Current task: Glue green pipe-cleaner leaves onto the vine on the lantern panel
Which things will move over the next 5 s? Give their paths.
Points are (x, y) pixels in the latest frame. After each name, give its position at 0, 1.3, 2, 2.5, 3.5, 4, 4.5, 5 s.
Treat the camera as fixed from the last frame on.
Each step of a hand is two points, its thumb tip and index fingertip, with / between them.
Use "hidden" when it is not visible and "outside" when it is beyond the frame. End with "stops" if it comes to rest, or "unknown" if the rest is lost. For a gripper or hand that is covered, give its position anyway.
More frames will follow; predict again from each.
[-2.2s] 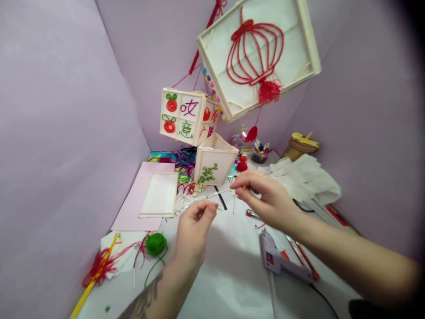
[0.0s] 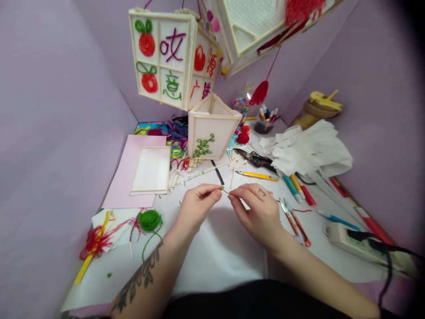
small green pipe-cleaner leaf: (225, 191) hidden (230, 205) stops
left hand: (221, 189)/(223, 191) (227, 218)/(223, 224) (229, 205)/(233, 201) (229, 204)/(236, 202) (229, 203)/(229, 208) stops
right hand: (232, 195)/(231, 197) (226, 213)/(226, 219) (233, 206)/(234, 209) (232, 206)/(236, 208) (232, 206)/(235, 208) (235, 206)/(233, 206) (236, 204)/(236, 210) (236, 203)/(236, 209)

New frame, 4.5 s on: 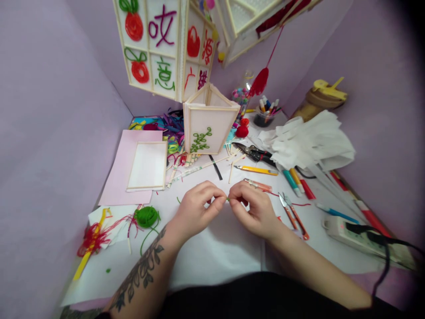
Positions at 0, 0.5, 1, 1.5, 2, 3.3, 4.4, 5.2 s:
wood-framed lantern with green vine: (209, 124) (209, 124) (209, 124) (202, 129) (228, 126) (214, 190) (211, 189) (209, 189)
small green pipe-cleaner leaf: (228, 198) (228, 199) (223, 195) (208, 184) (192, 173) hidden hidden hidden
left hand: (224, 199)/(226, 203) (225, 199)/(226, 202) (221, 194)/(220, 200) (207, 184)/(209, 191) (185, 175)/(189, 180) (166, 130)/(170, 135) stops
right hand: (233, 200)/(233, 206) (233, 199)/(233, 206) (237, 203)/(234, 198) (224, 113)/(219, 102) (244, 80)/(238, 88) (222, 141)/(210, 136) (232, 163)/(233, 169) (217, 185)/(216, 189)

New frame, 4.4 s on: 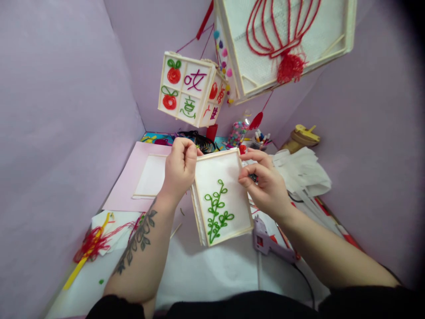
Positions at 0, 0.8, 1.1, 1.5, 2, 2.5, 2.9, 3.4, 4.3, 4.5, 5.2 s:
lilac hot glue gun: (269, 242) (269, 242) (269, 242) (269, 242) (269, 242) (269, 242) (269, 242) (269, 242) (264, 232) (282, 221) (261, 210)
left hand: (194, 146)/(195, 151) (195, 147)/(196, 152) (195, 147)/(196, 151) (194, 147)/(195, 151) (196, 145)/(197, 149) (200, 149)/(203, 153) (203, 150)/(204, 155) (202, 150)/(203, 155) (197, 148)/(198, 152) (197, 147)/(197, 152) (201, 151)/(202, 154)
right hand: (239, 177)/(240, 182) (226, 194)/(225, 198) (235, 190)/(233, 193) (278, 182)/(277, 185) (267, 227)/(264, 229) (233, 203)/(230, 204) (229, 200)/(229, 204) (236, 195)/(237, 201) (273, 246)/(270, 234) (286, 239)/(281, 227) (247, 215)/(246, 215)

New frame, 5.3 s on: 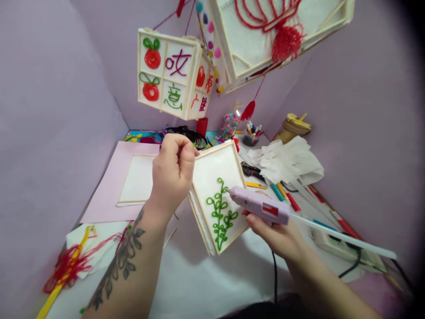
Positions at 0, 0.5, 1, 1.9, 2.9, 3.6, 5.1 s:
lilac hot glue gun: (260, 206) (256, 204) (256, 204) (258, 205) (259, 206) (276, 204) hidden
left hand: (190, 146)/(192, 150) (190, 147)/(192, 151) (190, 147)/(192, 151) (190, 147)/(192, 151) (191, 146)/(193, 150) (172, 140)/(173, 144) (223, 183)/(219, 187)
right hand: (246, 213)/(246, 214) (242, 211)/(243, 211) (241, 211)/(241, 210) (244, 211)/(241, 211) (247, 214)/(247, 214) (275, 217)/(268, 200) (244, 195)/(239, 186)

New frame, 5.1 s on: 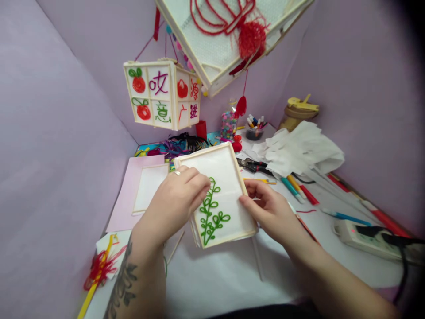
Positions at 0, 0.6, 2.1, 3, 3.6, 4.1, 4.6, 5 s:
left hand: (210, 188)/(208, 191) (213, 187)/(212, 188) (209, 188)/(215, 187) (207, 183)/(211, 182) (209, 183)/(209, 185) (209, 184)/(211, 186) (207, 185)/(212, 184) (190, 163)/(187, 145)

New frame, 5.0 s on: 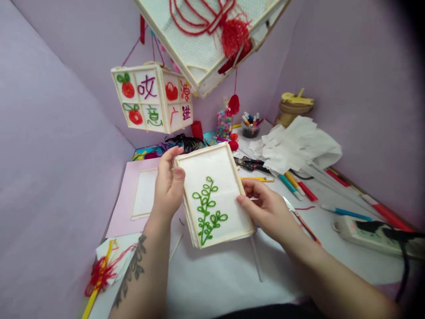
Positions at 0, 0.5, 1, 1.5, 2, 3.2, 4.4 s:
wood-framed lantern with green vine: (214, 195) (218, 203) (219, 204) (219, 203) (214, 198) (212, 196) (202, 206)
small green pipe-cleaner leaf: (214, 189) (222, 196) (224, 198) (224, 198) (216, 190) (212, 189) (203, 198)
left hand: (180, 168)/(177, 149) (189, 171)/(191, 159) (192, 172)/(195, 162) (193, 172)/(195, 161) (182, 165)/(182, 156) (178, 163)/(178, 155) (173, 167)/(176, 159)
right hand: (237, 195)/(233, 185) (232, 215)/(225, 202) (232, 215)/(223, 203) (237, 213)/(229, 202) (258, 196)/(267, 204) (249, 194)/(253, 197) (253, 155)/(252, 155)

